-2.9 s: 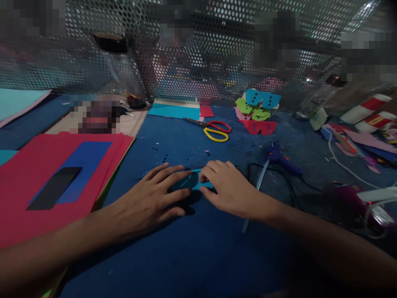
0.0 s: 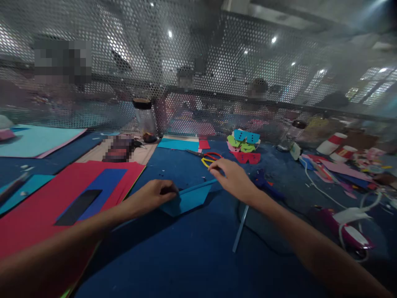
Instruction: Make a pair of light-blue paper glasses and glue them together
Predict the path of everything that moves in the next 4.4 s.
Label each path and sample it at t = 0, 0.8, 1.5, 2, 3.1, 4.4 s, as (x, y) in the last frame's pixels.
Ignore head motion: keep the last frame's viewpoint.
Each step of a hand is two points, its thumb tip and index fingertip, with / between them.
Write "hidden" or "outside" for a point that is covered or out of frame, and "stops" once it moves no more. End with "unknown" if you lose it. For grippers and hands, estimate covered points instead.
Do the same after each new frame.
folded light-blue paper: (189, 199) (185, 183) (179, 168) (174, 158) (181, 163) (183, 165)
scissors with red and yellow handles: (207, 157) (207, 158) (220, 158) (223, 178) (212, 198) (212, 198)
left hand: (178, 193)/(178, 197) (175, 182)/(174, 184) (168, 172)/(167, 173) (164, 164)/(163, 165) (167, 169)/(167, 170) (168, 171)/(168, 171)
right hand: (212, 169)/(209, 170) (213, 161)/(215, 158) (223, 172)/(221, 169) (218, 190)/(217, 188) (209, 207)/(212, 206) (211, 206)/(213, 207)

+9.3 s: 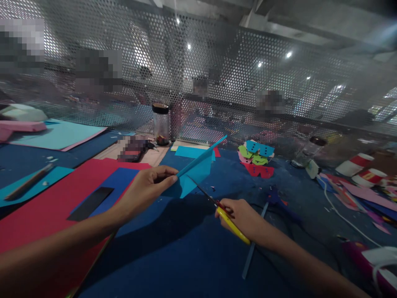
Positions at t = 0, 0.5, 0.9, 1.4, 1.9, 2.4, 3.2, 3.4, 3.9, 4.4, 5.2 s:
folded light-blue paper: (194, 172) (194, 172) (189, 165) (194, 188) (199, 209) (195, 226) (198, 223) stops
scissors with red and yellow handles: (221, 209) (223, 211) (244, 198) (221, 169) stops
left hand: (180, 177)/(179, 177) (179, 175)/(178, 176) (176, 169)/(174, 169) (184, 186)/(182, 188) (187, 203)/(183, 201) (188, 213)/(188, 216) (181, 221)/(195, 229) (189, 223)/(195, 229) (195, 220)/(197, 226) (193, 221)/(195, 226) (187, 234)/(193, 233)
right hand: (220, 222)/(218, 220) (221, 223)/(220, 218) (239, 202)/(241, 203) (221, 171)/(225, 169) (222, 212)/(220, 206) (204, 238)/(205, 234) (203, 234)/(205, 235) (203, 234)/(205, 236) (205, 232)/(207, 236) stops

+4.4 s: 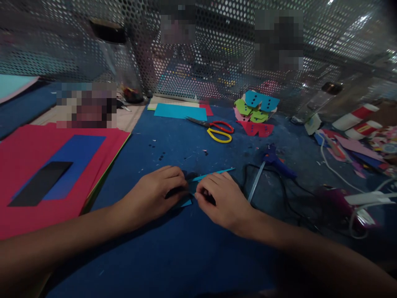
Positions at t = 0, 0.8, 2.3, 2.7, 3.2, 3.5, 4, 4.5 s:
left hand: (184, 188)/(186, 192) (177, 202)/(185, 199) (176, 200)/(183, 201) (177, 200)/(188, 197) (179, 202)/(188, 197) (179, 201)/(188, 196) (177, 202)/(187, 199) (176, 201)/(186, 199)
right hand: (198, 193)/(200, 197) (200, 194)/(201, 199) (202, 195)/(190, 195) (204, 197)/(193, 196) stops

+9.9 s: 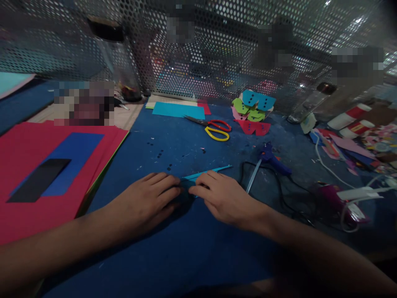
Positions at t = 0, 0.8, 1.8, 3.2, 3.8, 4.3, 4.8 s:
folded light-blue paper: (188, 183) (194, 187) (190, 183) (193, 196) stops
left hand: (176, 200)/(180, 197) (178, 202)/(185, 195) (174, 191)/(178, 191) (173, 186)/(175, 190) (173, 188)/(176, 191) (167, 200)/(180, 194) (165, 200)/(179, 193)
right hand: (203, 193)/(190, 194) (203, 178)/(197, 176) (208, 180)/(202, 178) (184, 186)/(184, 186) stops

